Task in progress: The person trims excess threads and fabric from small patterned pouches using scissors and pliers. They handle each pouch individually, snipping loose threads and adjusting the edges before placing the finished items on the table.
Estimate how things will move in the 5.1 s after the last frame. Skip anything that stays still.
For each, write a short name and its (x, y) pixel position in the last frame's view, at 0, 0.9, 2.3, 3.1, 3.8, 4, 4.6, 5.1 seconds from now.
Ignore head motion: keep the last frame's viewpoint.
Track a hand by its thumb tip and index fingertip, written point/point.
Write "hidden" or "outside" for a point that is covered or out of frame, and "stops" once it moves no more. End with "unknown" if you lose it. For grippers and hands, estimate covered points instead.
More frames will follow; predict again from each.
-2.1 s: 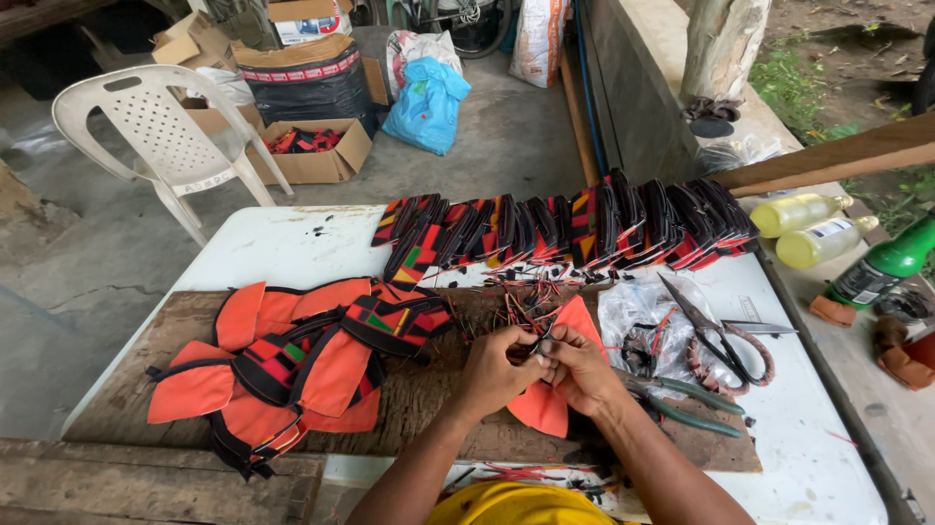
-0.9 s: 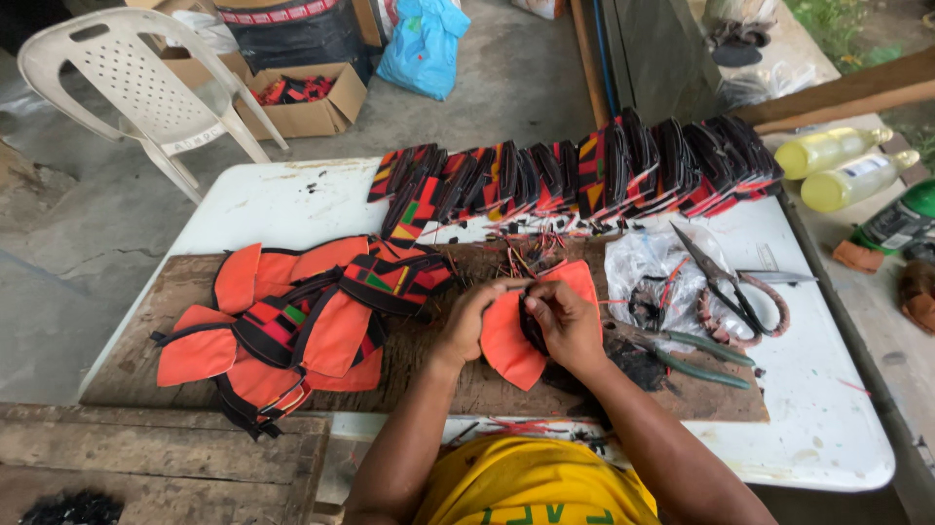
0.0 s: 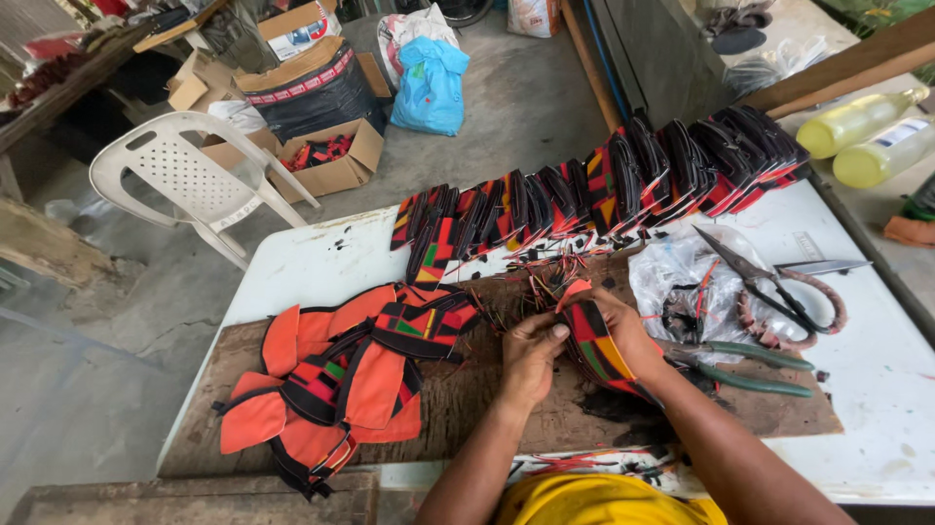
patterned zip pouch with orange lining: (596, 344) (533, 270) (569, 279) (522, 272) (498, 250) (505, 239) (505, 241) (527, 247)
green-handled pliers: (726, 363) (726, 363) (726, 363) (726, 363) (681, 353) (642, 349) (569, 362) (584, 356)
left hand: (565, 327)/(562, 312) (497, 294)/(490, 288) (533, 272)/(523, 271) (530, 311)/(524, 286) (514, 291)/(491, 249) (514, 284)/(492, 238) (517, 284)/(493, 241) (537, 290)/(511, 251)
right hand: (574, 328)/(569, 311) (576, 333)/(583, 309) (569, 320)/(557, 322) (603, 356)/(604, 330) (714, 395)/(721, 378) (654, 394)/(681, 401) (577, 392)/(565, 366) (585, 387)/(581, 360)

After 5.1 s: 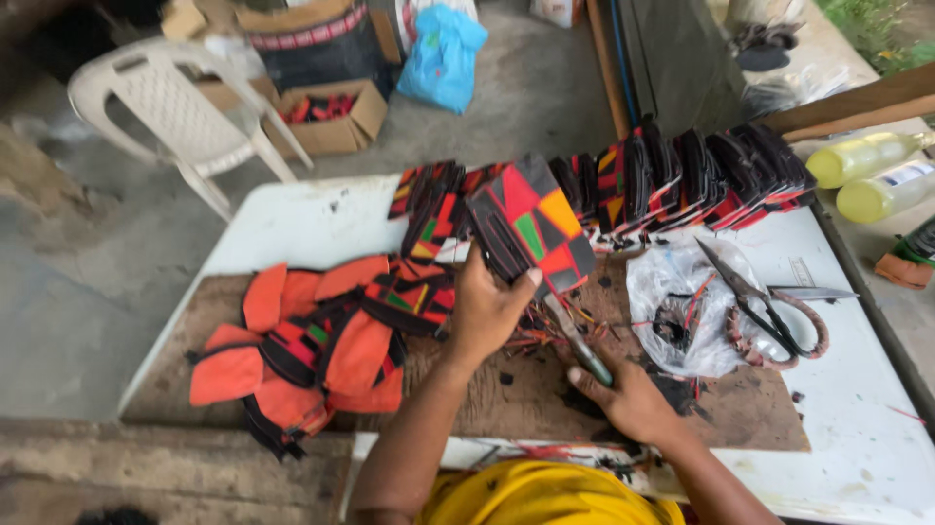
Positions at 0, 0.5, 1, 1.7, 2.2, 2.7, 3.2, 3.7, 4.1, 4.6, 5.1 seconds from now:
patterned zip pouch with orange lining: (532, 227) (532, 237) (513, 304) (514, 348) (517, 361) (524, 368) (514, 372) (482, 308) (477, 264) (506, 289) (543, 333)
green-handled pliers: (576, 341) (577, 340) (634, 361) (604, 330) (602, 344) (606, 353) (605, 361) (618, 362) (616, 390) stops
large scissors with wrapped handle: (760, 303) (760, 303) (760, 303) (760, 303) (760, 303) (760, 303) (760, 303) (760, 303) (724, 293) (781, 294) (645, 340)
left hand: (537, 271)/(515, 230) (514, 230)/(509, 207) (515, 274)/(516, 256) (530, 334)/(538, 305) (532, 343)/(537, 318) (538, 350)/(537, 331) (522, 359)/(531, 340) (472, 310)/(470, 289) (478, 278)/(459, 238) (496, 277)/(497, 260) (536, 324)/(539, 304)
right hand: (570, 373)/(569, 346) (580, 375)/(589, 352) (635, 413)/(622, 383) (619, 375)/(621, 340) (611, 381)/(608, 352) (618, 397)/(610, 367) (622, 398)/(619, 370) (629, 398)/(633, 373) (747, 333)/(758, 312) (733, 315)/(762, 314) (626, 349)/(650, 306)

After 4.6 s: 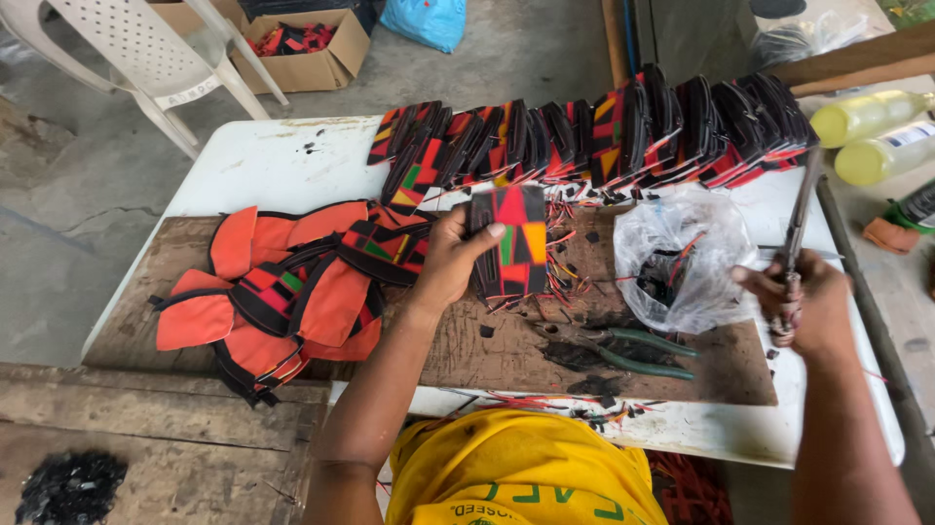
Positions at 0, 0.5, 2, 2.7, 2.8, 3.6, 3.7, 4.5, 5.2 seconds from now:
patterned zip pouch with orange lining: (510, 241) (548, 286) (548, 290) (546, 297) (546, 298) (530, 275) (515, 221) (541, 249) (566, 276)
large scissors with wrapped handle: (793, 255) (655, 296) (641, 306) (635, 306) (635, 306) (662, 263) (672, 259) (687, 219) (660, 237)
left hand: (501, 228)/(503, 210) (541, 277)/(545, 256) (544, 283)/(539, 265) (545, 286)/(539, 269) (542, 286)/(538, 271) (520, 242)/(520, 232) (474, 200)/(475, 192) (524, 296)/(523, 264) (556, 247)/(559, 244)
right hand: (741, 276)/(771, 275) (632, 305)/(661, 262) (627, 319)/(661, 293) (659, 316)/(664, 301) (652, 311)/(661, 296) (622, 288)/(647, 282) (605, 302)/(630, 281) (600, 251)/(631, 243) (603, 271)/(631, 250)

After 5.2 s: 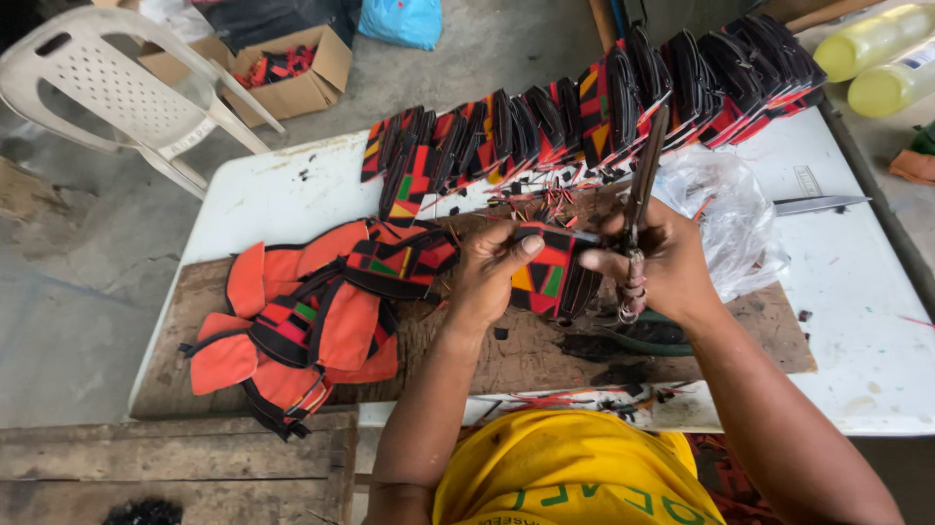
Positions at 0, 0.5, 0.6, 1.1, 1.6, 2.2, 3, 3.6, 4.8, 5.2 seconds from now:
patterned zip pouch with orange lining: (552, 270) (541, 274) (542, 277) (542, 283) (538, 299) (511, 257) (543, 214) (505, 207) (504, 200) (474, 188)
large scissors with wrapped handle: (637, 219) (628, 281) (626, 284) (629, 292) (607, 292) (660, 236) (596, 216) (644, 205) (641, 212) (613, 217)
left hand: (538, 242)/(541, 238) (537, 260)/(541, 246) (536, 263)/(536, 245) (531, 267)/(533, 253) (541, 288)/(542, 268) (499, 216)/(501, 212) (523, 230)/(523, 204) (512, 228)/(499, 201) (535, 236)/(520, 212) (511, 225)/(492, 199)
right hand: (590, 259)/(615, 234) (616, 307)/(656, 274) (615, 311)/(658, 284) (641, 310)/(654, 284) (618, 310)/(636, 284) (607, 273)/(637, 271) (579, 246)/(560, 243) (570, 245)/(595, 232) (562, 255)/(591, 243) (557, 264)/(580, 255)

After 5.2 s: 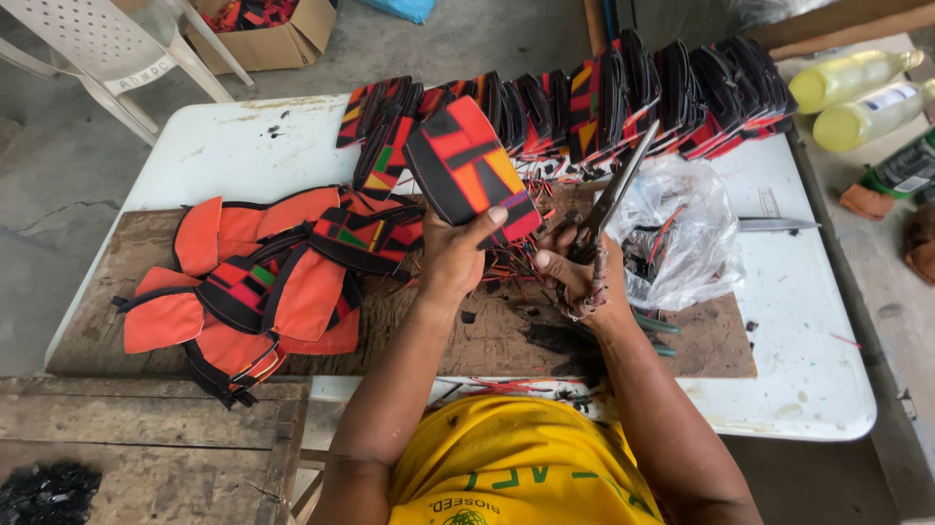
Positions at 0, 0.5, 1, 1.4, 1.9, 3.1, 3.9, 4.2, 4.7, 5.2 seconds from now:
patterned zip pouch with orange lining: (470, 169) (523, 246) (497, 205) (469, 159) (471, 155) (484, 157) (520, 235) (519, 251) (516, 279) (549, 239)
large scissors with wrapped handle: (602, 216) (638, 208) (629, 211) (570, 248) (564, 252) (587, 229) (627, 221) (633, 219) (639, 218) (624, 207)
left hand: (504, 212)/(487, 183) (531, 277)/(531, 241) (518, 237)/(513, 202) (497, 197)/(484, 168) (503, 193)/(488, 169) (493, 196)/(491, 158) (517, 239)/(523, 222) (518, 257)/(522, 239) (513, 283)/(515, 266) (571, 291)/(562, 244)
right hand: (542, 257)/(565, 250) (554, 248)/(583, 239) (556, 250)/(578, 239) (541, 271)/(549, 263) (537, 272)/(545, 266) (540, 266)/(557, 269) (549, 257)/(577, 250) (553, 251)/(581, 245) (562, 249)/(590, 244) (555, 257)/(569, 245)

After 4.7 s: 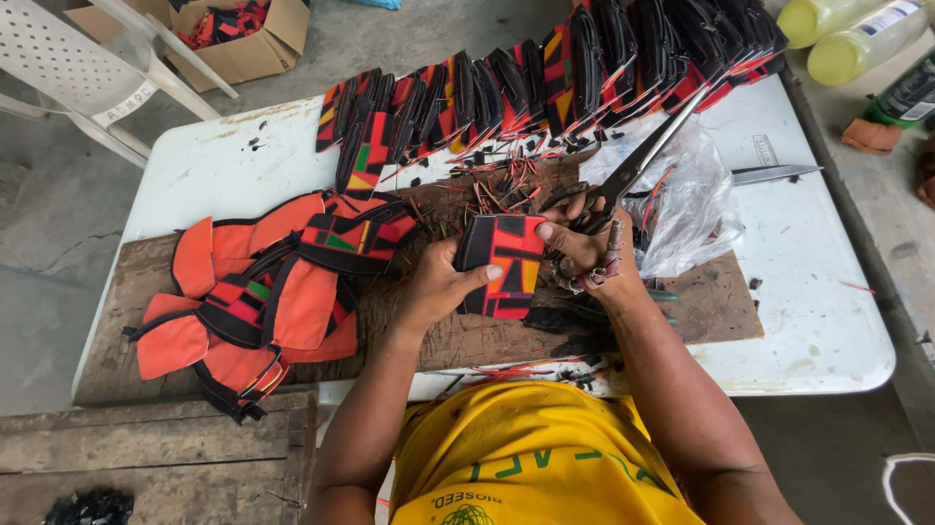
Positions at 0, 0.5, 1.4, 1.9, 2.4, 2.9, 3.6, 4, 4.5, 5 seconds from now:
patterned zip pouch with orange lining: (501, 265) (527, 221) (513, 253) (529, 232) (529, 243) (519, 251) (534, 212) (521, 228) (534, 215) (533, 289)
large scissors with wrapped handle: (619, 185) (603, 176) (602, 189) (645, 181) (633, 177) (624, 178) (656, 172) (638, 175) (631, 177) (580, 178)
left hand: (497, 270)/(499, 251) (554, 272)/(538, 224) (492, 219)/(498, 209) (472, 230)/(508, 235) (485, 248)/(507, 245) (510, 241)/(511, 227) (491, 242)/(488, 236) (513, 213)/(509, 210) (544, 216)/(539, 199) (527, 256)/(538, 217)
right hand: (544, 228)/(573, 219) (537, 237)/(551, 223) (542, 254)/(562, 231) (576, 212)/(603, 200) (572, 219)/(595, 211) (563, 230)/(596, 211) (593, 215)/(620, 199) (563, 230)/(592, 207) (561, 229)/(588, 204) (558, 245)/(549, 221)

